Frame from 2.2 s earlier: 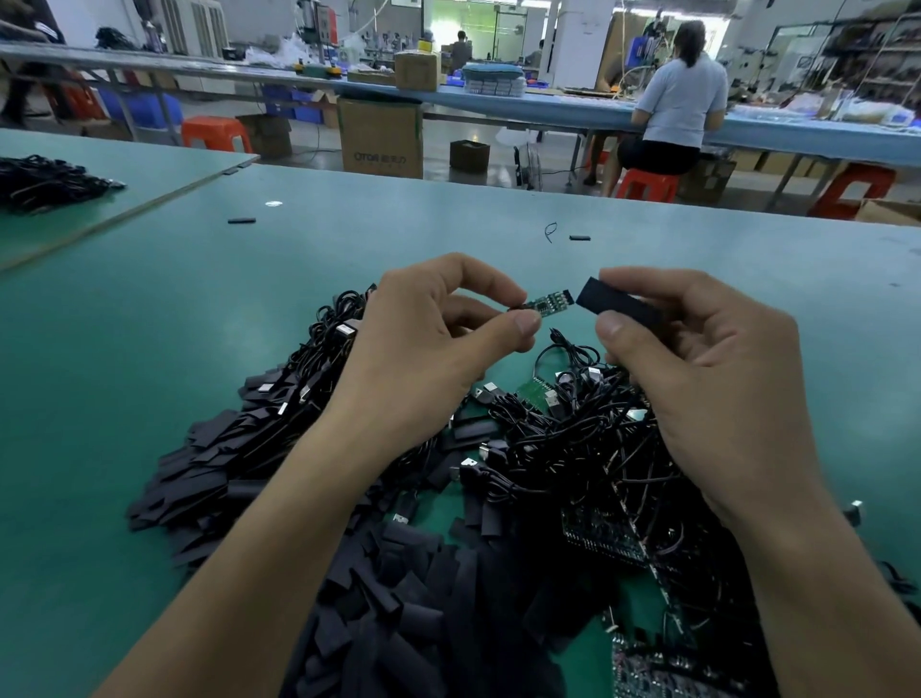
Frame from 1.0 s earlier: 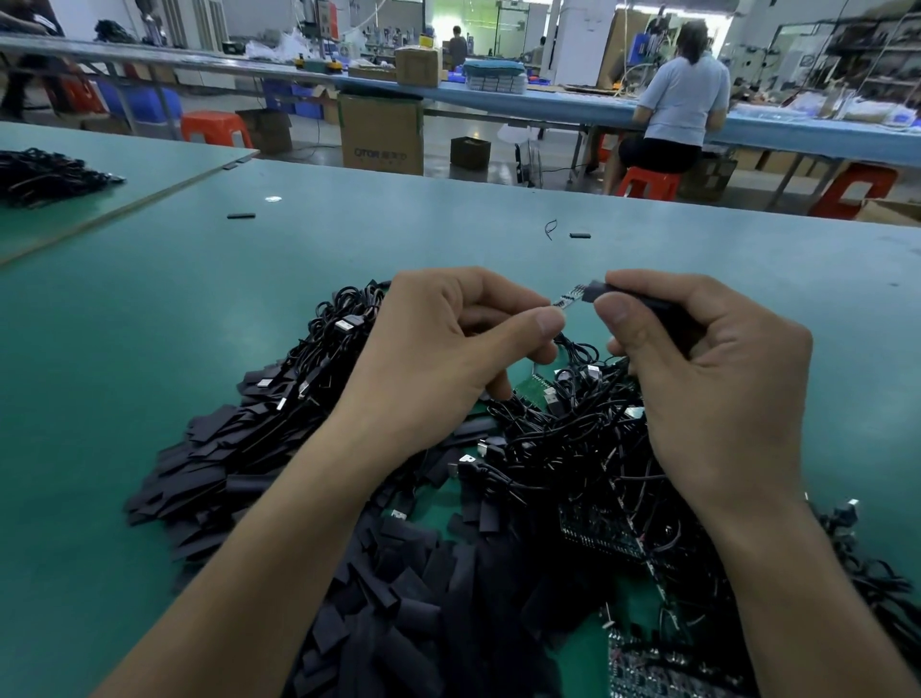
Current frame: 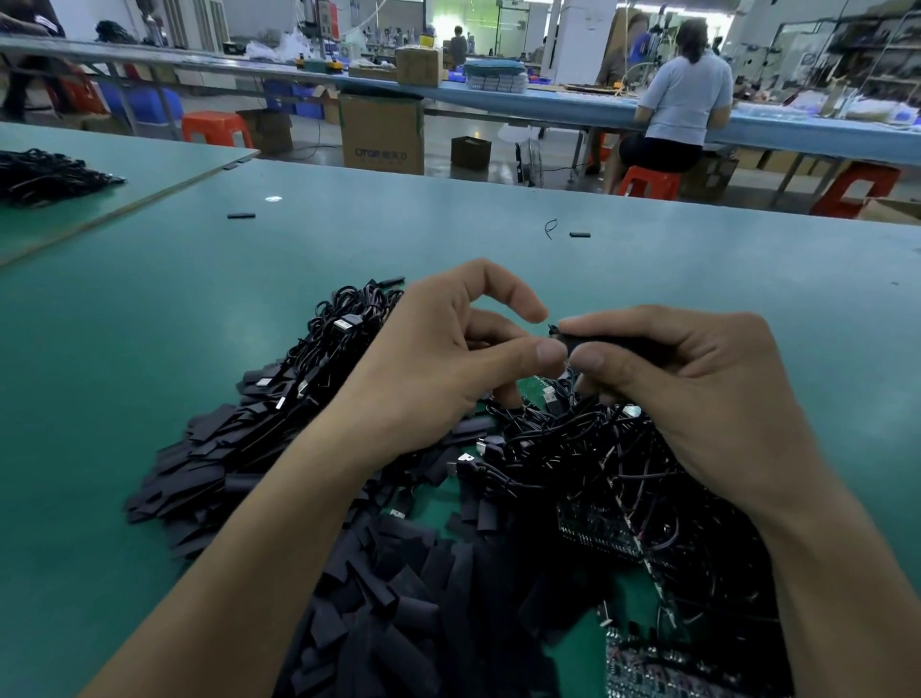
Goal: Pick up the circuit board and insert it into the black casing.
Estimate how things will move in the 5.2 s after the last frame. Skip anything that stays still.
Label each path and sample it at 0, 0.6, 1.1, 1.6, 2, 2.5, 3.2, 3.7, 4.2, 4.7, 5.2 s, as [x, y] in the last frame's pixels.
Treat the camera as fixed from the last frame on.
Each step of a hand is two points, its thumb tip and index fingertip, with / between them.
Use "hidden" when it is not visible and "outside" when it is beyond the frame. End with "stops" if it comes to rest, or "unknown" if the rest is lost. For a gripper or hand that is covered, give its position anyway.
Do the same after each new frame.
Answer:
small circuit board with black cable: [555, 335] [552, 337] [555, 331] [561, 330] [554, 323] [567, 327] [422, 263] hidden hidden hidden hidden
black sleeve casing: [616, 347] [611, 339] [613, 332] [600, 302] [584, 290] [599, 296] [406, 215] hidden hidden hidden hidden
small circuit board with black cable: hidden hidden hidden hidden hidden hidden hidden hidden [568, 358] [551, 377] [379, 265]
green panel of joined circuit boards: hidden hidden hidden hidden hidden hidden [656, 362] [612, 359] [608, 371] [584, 390] [662, 348]
left hand: [556, 349]/[535, 328] [534, 331]/[528, 361] [534, 336]/[535, 353] [548, 341]/[554, 358] [545, 333]/[557, 342] [559, 337]/[569, 342] [439, 268]/[429, 272] [420, 282]/[394, 257] [577, 371]/[564, 379] [574, 398]/[558, 399] [374, 202]/[378, 218]
right hand: [573, 351]/[561, 323] [577, 339]/[571, 312] [589, 323]/[582, 307] [590, 301]/[626, 248] [583, 293]/[616, 233] [599, 290]/[626, 246] [622, 367]/[603, 330] [581, 362]/[611, 354] [552, 384]/[565, 357] [544, 412]/[561, 401] [625, 341]/[643, 334]

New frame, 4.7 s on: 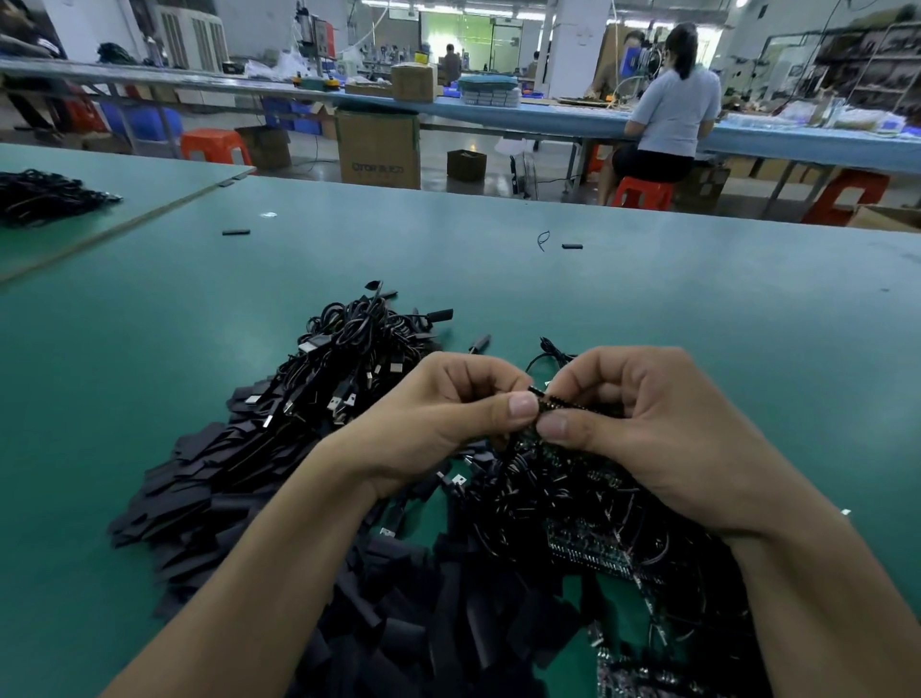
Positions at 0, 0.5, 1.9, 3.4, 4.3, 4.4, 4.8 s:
small circuit board with black cable: [534, 394] [361, 284] [439, 249] [544, 319] [542, 356] stops
black sleeve casing: hidden hidden [465, 386] [619, 331] [601, 368] [603, 366] [603, 356]
green panel of joined circuit boards: [564, 407] [645, 363] [656, 401] hidden hidden hidden hidden
left hand: [556, 415]/[542, 416] [355, 222]/[359, 238] [439, 265]/[433, 258] [520, 316]/[530, 319] [540, 361]/[555, 361] [550, 364]/[553, 349] [530, 356]/[520, 379]
right hand: [528, 429]/[545, 417] [611, 355]/[628, 348] [465, 401]/[484, 406] [583, 322]/[588, 292] [558, 377]/[548, 331] [556, 375]/[544, 334] [566, 359]/[564, 330]

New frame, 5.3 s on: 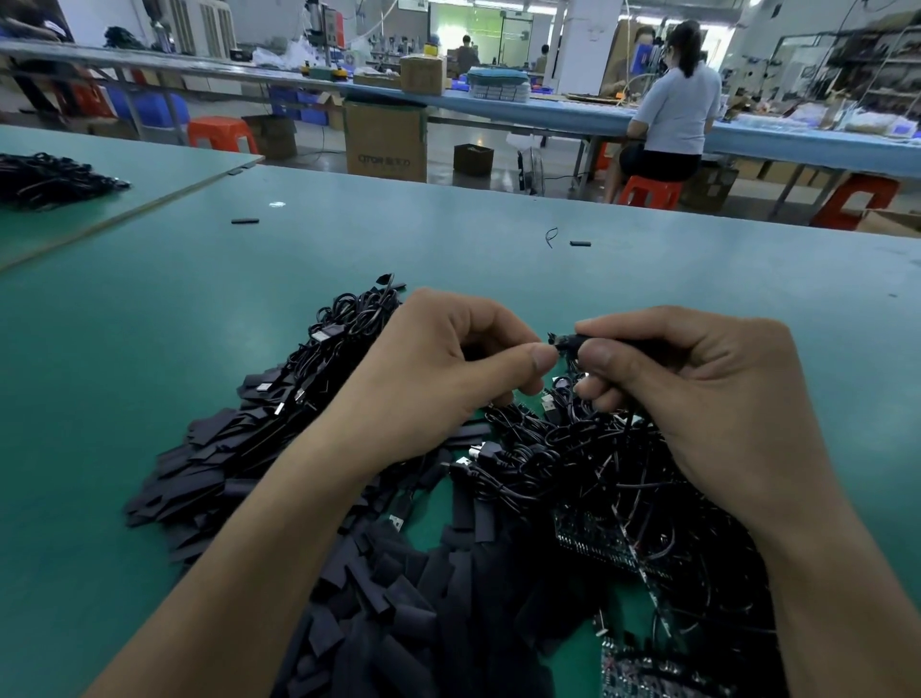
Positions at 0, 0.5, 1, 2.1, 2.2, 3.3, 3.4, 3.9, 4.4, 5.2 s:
small circuit board with black cable: [557, 344] [557, 342] [561, 330] [457, 276] [430, 255] hidden hidden hidden hidden hidden
black sleeve casing: [616, 347] [609, 342] [592, 297] [483, 240] [429, 216] hidden hidden hidden hidden hidden
small circuit board with black cable: hidden hidden hidden hidden hidden [565, 370] [561, 366] [476, 286] [379, 207] [427, 215]
green panel of joined circuit boards: hidden hidden hidden hidden hidden [609, 381] [608, 378] [632, 346] [623, 353] [637, 356]
left hand: [547, 355]/[543, 372] [549, 357]/[549, 372] [550, 345]/[558, 357] [472, 307]/[454, 284] [446, 277]/[427, 257] [568, 394]/[562, 386] [571, 393]/[557, 387] [487, 283]/[496, 307] [373, 206]/[392, 190] [418, 222]/[428, 204]
right hand: [584, 347]/[577, 331] [576, 348]/[580, 302] [600, 300]/[621, 244] [623, 344]/[632, 307] [624, 341]/[623, 341] [560, 392]/[566, 380] [559, 392]/[563, 380] [586, 340]/[605, 337] [577, 343]/[567, 317] [394, 532]/[372, 509]

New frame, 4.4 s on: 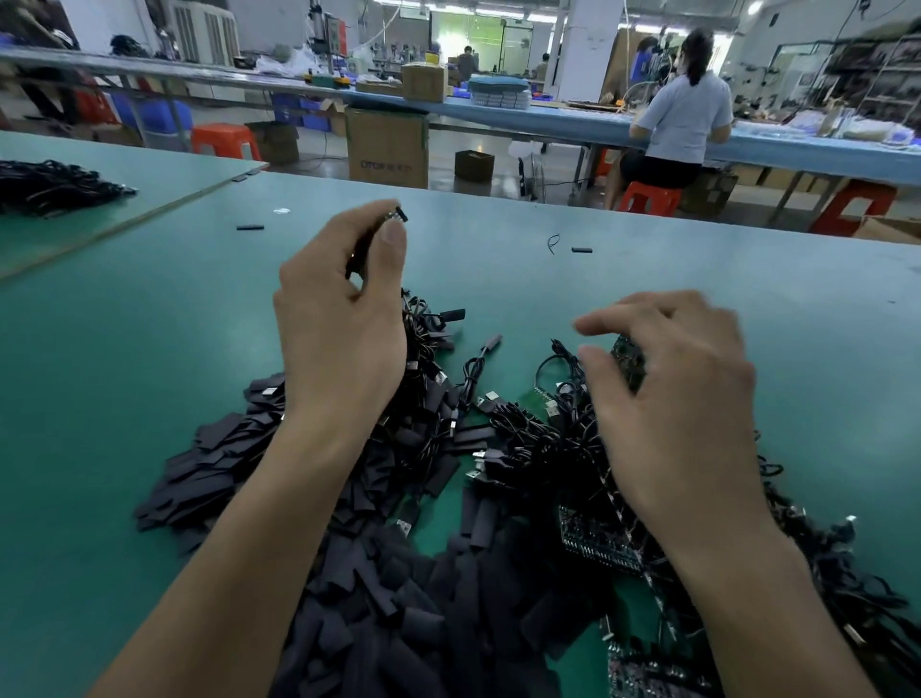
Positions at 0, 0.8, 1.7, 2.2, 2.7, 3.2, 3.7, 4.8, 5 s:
small circuit board with black cable: [391, 220] [439, 228] [447, 233] [518, 284] [535, 289] [532, 282] [560, 312] stops
black sleeve casing: hidden hidden [454, 387] [561, 342] [564, 334] [597, 325] [630, 324] [620, 320] [621, 324]
left hand: [386, 219]/[405, 204] [429, 235]/[441, 219] [438, 240]/[450, 226] [512, 298]/[511, 286] [531, 307]/[524, 293] [527, 300]/[521, 289] [554, 328]/[552, 307] [557, 327]/[553, 320] [554, 330]/[553, 326]
right hand: [583, 352]/[573, 327] [402, 537]/[381, 514] [454, 404]/[469, 402] [561, 356]/[563, 331] [541, 352]/[569, 315] [564, 334]/[584, 298] [596, 318]/[614, 295] [584, 326]/[613, 288] [583, 329]/[605, 287]

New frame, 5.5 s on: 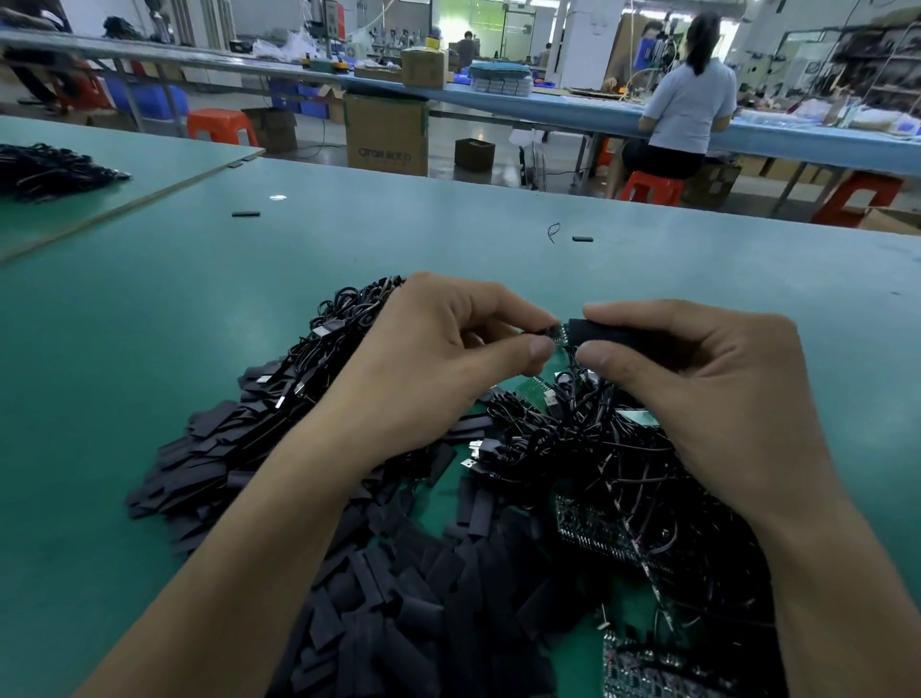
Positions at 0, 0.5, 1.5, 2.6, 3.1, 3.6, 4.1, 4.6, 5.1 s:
small circuit board with black cable: [558, 335] [560, 343] [554, 339] [561, 330] [561, 327] [593, 318] [440, 283] hidden hidden
black sleeve casing: [622, 340] [618, 346] [606, 345] [593, 299] [591, 300] [637, 285] [448, 253] hidden hidden
green panel of joined circuit boards: hidden hidden hidden hidden hidden hidden [649, 346] [616, 350] [620, 358]
left hand: [551, 348]/[562, 334] [549, 344]/[533, 353] [542, 341]/[532, 368] [549, 341]/[556, 360] [552, 336]/[564, 352] [588, 383]/[576, 374] [469, 290]/[452, 303] [452, 299]/[428, 269] [583, 367]/[571, 373]
right hand: [572, 350]/[583, 316] [583, 361]/[580, 320] [572, 349]/[574, 319] [598, 303]/[624, 236] [601, 300]/[619, 238] [639, 285]/[666, 245] [613, 330]/[635, 282] [587, 344]/[614, 327] [599, 363]/[582, 354]

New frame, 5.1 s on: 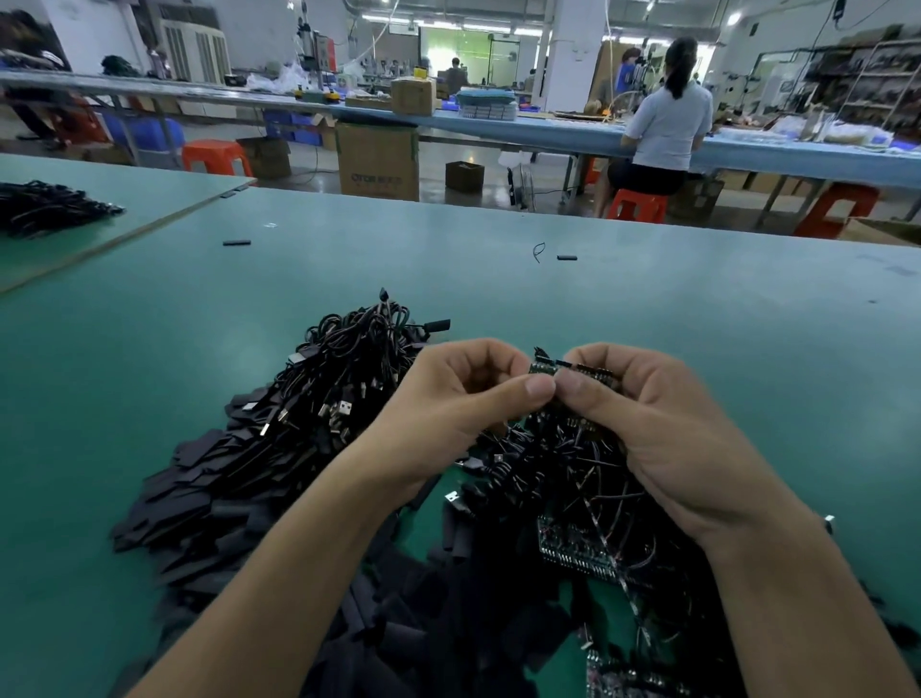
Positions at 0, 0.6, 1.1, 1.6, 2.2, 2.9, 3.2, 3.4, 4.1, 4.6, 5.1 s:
small circuit board with black cable: [543, 368] [460, 311] [424, 266] [426, 271] [455, 291] [443, 282] [442, 282] [442, 280] [448, 285] stops
green panel of joined circuit boards: [587, 379] [625, 378] hidden hidden hidden hidden hidden hidden hidden hidden hidden
left hand: [552, 388]/[540, 395] [473, 311]/[475, 326] [420, 267]/[439, 263] [413, 283]/[411, 235] [443, 293]/[451, 288] [429, 287]/[432, 283] [428, 289]/[431, 283] [429, 289]/[426, 281] [439, 291]/[434, 287] stops
right hand: [563, 385]/[549, 377] [589, 347]/[596, 354] [535, 401]/[517, 378] [583, 404]/[554, 382] [545, 413]/[563, 417] [375, 601]/[360, 546] [362, 619]/[347, 566] [365, 600]/[377, 565] [473, 428]/[485, 429] [338, 594]/[335, 517] [350, 574]/[363, 541]

